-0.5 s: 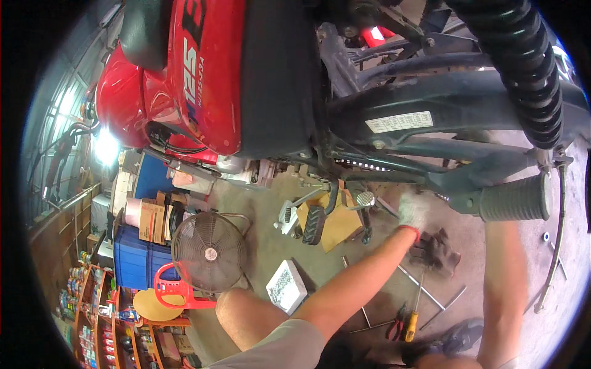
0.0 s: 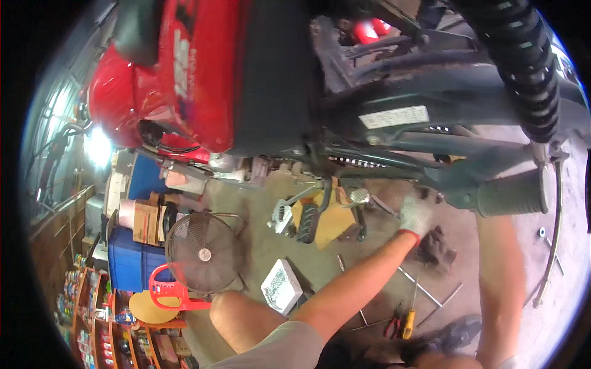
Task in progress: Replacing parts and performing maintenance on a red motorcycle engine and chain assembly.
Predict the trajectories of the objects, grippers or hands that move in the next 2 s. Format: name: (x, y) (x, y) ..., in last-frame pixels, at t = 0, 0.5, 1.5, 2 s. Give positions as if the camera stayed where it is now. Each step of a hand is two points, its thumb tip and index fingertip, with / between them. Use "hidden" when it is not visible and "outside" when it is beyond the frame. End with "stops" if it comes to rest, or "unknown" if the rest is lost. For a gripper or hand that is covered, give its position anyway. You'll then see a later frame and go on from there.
metal drive chain: (369, 164) (378, 184) (385, 188) (385, 188)
left hand: (427, 198)/(425, 190) (395, 192)/(392, 196) (429, 304)/(434, 299) (385, 274)/(390, 270)
right hand: (466, 143)/(463, 140) (461, 150)/(458, 144) (463, 278)/(467, 275) (480, 358)/(481, 358)

